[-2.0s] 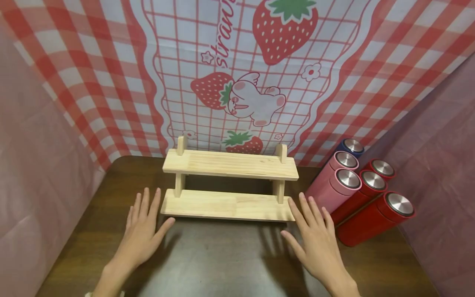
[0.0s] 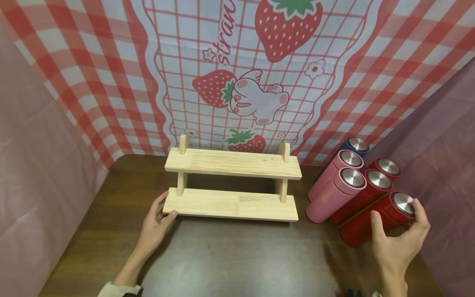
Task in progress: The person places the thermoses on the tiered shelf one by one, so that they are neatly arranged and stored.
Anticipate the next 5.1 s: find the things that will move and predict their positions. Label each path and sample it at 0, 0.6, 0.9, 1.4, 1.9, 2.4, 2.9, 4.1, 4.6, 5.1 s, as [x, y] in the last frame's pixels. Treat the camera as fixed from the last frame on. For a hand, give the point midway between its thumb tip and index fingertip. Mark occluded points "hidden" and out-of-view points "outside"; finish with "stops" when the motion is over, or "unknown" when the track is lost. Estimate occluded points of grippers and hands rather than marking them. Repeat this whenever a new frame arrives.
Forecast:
red thermos with steel lid: [376, 219] [379, 221] [384, 224] [388, 227] [368, 222] [346, 218] [311, 210] [272, 180] [260, 168] [242, 156]
right hand: [398, 205] [401, 208] [405, 212] [410, 218] unknown

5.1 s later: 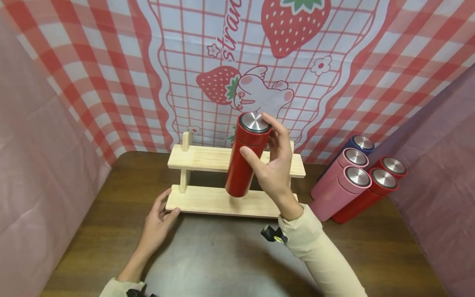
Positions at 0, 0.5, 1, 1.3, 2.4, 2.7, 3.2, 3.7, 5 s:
red thermos with steel lid: [246, 154] [234, 139] [222, 132] [216, 130] [204, 125] stops
right hand: [257, 130] [243, 113] [230, 104] [223, 103] [209, 101] [205, 101] [209, 102] [219, 105] [253, 136]

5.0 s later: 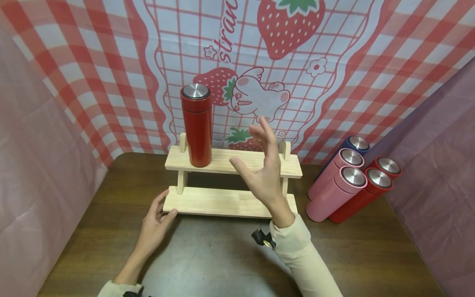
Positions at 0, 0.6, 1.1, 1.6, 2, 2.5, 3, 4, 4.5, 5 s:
right hand: [250, 137] [265, 147] [275, 159] [291, 169] [305, 174] [324, 172] [361, 166] [394, 165] [392, 168] [403, 170]

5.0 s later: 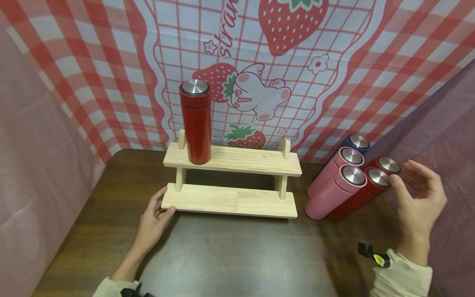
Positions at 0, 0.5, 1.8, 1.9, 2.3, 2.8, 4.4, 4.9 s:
right hand: [403, 169] [387, 175] [376, 180] stops

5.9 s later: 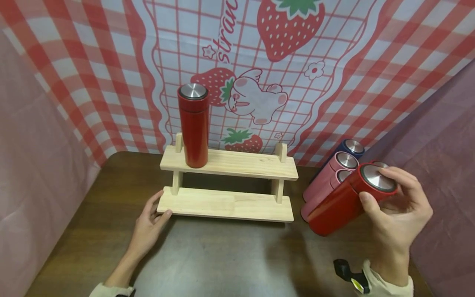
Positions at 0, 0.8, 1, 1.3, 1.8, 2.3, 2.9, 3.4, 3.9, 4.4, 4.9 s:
red thermos with steel lid: [350, 200] [315, 189] [310, 183] [303, 177] [290, 166] [278, 157] [266, 145] [254, 137] [248, 132] [244, 131] [243, 131]
right hand: [373, 180] [337, 165] [331, 159] [322, 152] [307, 141] [294, 130] [280, 116] [266, 109] [259, 105] [253, 105] [252, 103]

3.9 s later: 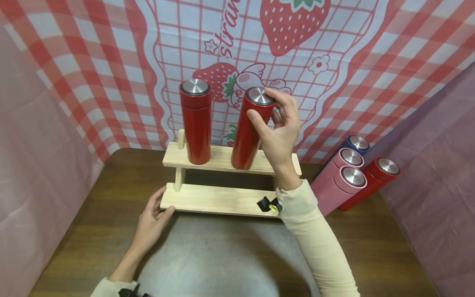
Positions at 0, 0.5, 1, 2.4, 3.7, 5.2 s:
right hand: [262, 101] [256, 101] [255, 99] [276, 104] [305, 160] [364, 187]

